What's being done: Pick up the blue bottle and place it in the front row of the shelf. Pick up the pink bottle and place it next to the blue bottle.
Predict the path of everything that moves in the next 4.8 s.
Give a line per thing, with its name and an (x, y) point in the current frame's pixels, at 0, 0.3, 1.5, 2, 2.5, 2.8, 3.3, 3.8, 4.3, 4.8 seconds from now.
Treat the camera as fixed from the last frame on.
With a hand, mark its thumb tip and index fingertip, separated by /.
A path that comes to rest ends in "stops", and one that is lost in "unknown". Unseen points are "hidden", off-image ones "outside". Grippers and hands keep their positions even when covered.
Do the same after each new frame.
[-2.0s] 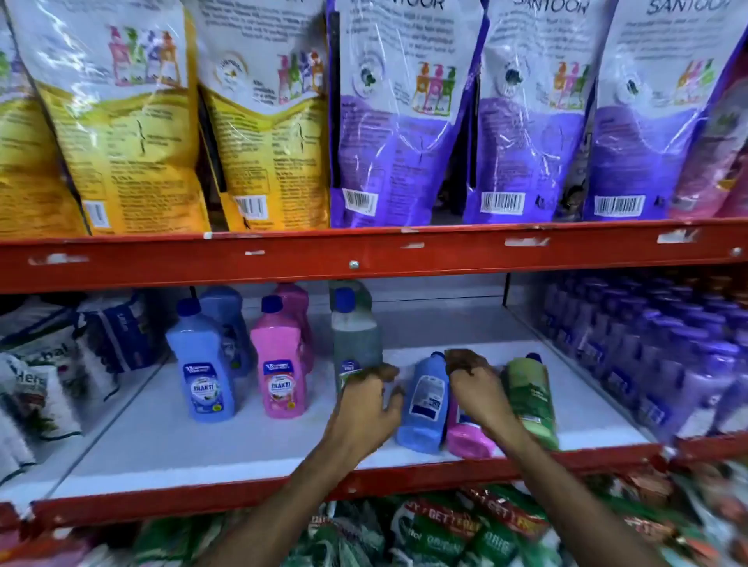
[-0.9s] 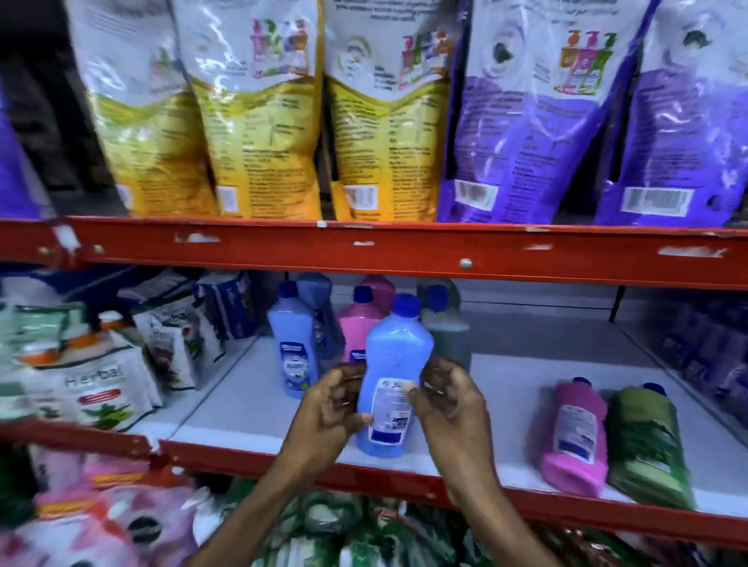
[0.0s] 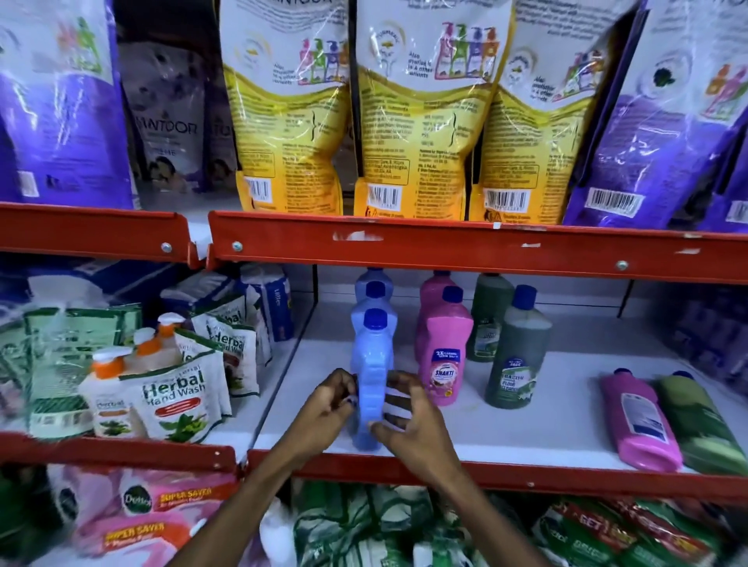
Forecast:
pink floor cleaner bottle: (639, 421) (639, 421) (639, 421) (639, 421) (645, 419) (610, 388) (467, 382) (464, 388) stops
left hand: (349, 406)/(347, 404) (369, 415)/(344, 387) (523, 432)/(506, 360) (649, 415)/(604, 381) (660, 422)/(629, 413) (609, 409)/(587, 380) (463, 411)/(455, 368) (450, 413)/(445, 400) (474, 428)/(441, 392) (471, 430)/(435, 391)
right hand: (375, 426)/(384, 380) (398, 404)/(388, 370) (563, 407)/(584, 354) (686, 454)/(681, 420) (687, 440)/(677, 443) (633, 401)/(629, 378) (487, 398)/(488, 374) (474, 422)/(479, 384) (481, 425)/(473, 393) (486, 433)/(481, 395)

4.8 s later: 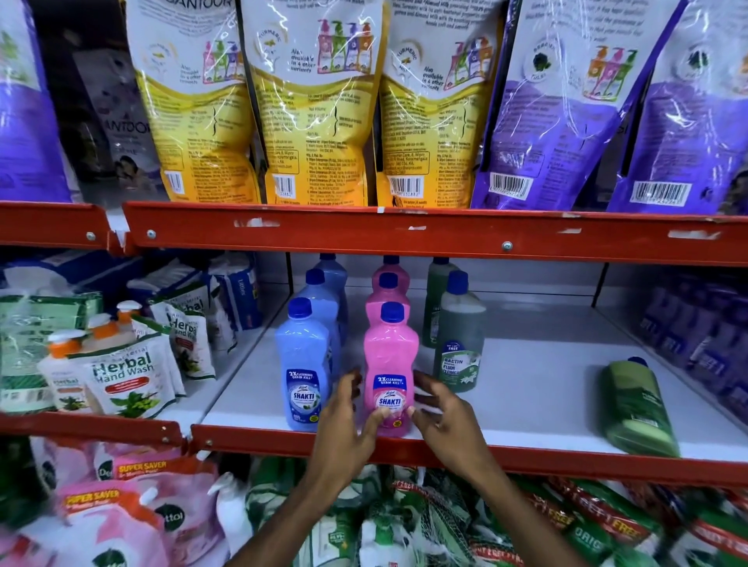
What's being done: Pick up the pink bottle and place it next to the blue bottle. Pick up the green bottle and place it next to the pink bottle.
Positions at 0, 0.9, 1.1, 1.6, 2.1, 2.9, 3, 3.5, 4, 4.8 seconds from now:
green floor cleaner bottle: (637, 406) (637, 406) (641, 403) (551, 367) (476, 362) (471, 366) (470, 366) (474, 371) (474, 366) (474, 374)
left hand: (392, 408)/(364, 372) (624, 405)/(588, 367) (630, 396)/(607, 394) (535, 406)/(532, 356) (457, 391)/(456, 359) (471, 405)/(448, 379) (471, 403)/(449, 375) (475, 414)/(458, 385) (424, 414)/(364, 385) (332, 428)/(288, 399)
right hand: (409, 412)/(408, 376) (670, 406)/(687, 389) (665, 416)/(675, 427) (563, 402)/(575, 361) (490, 391)/(498, 354) (496, 403)/(485, 370) (496, 402)/(486, 376) (495, 415)/(493, 380) (436, 414)/(497, 372) (391, 422)/(438, 378)

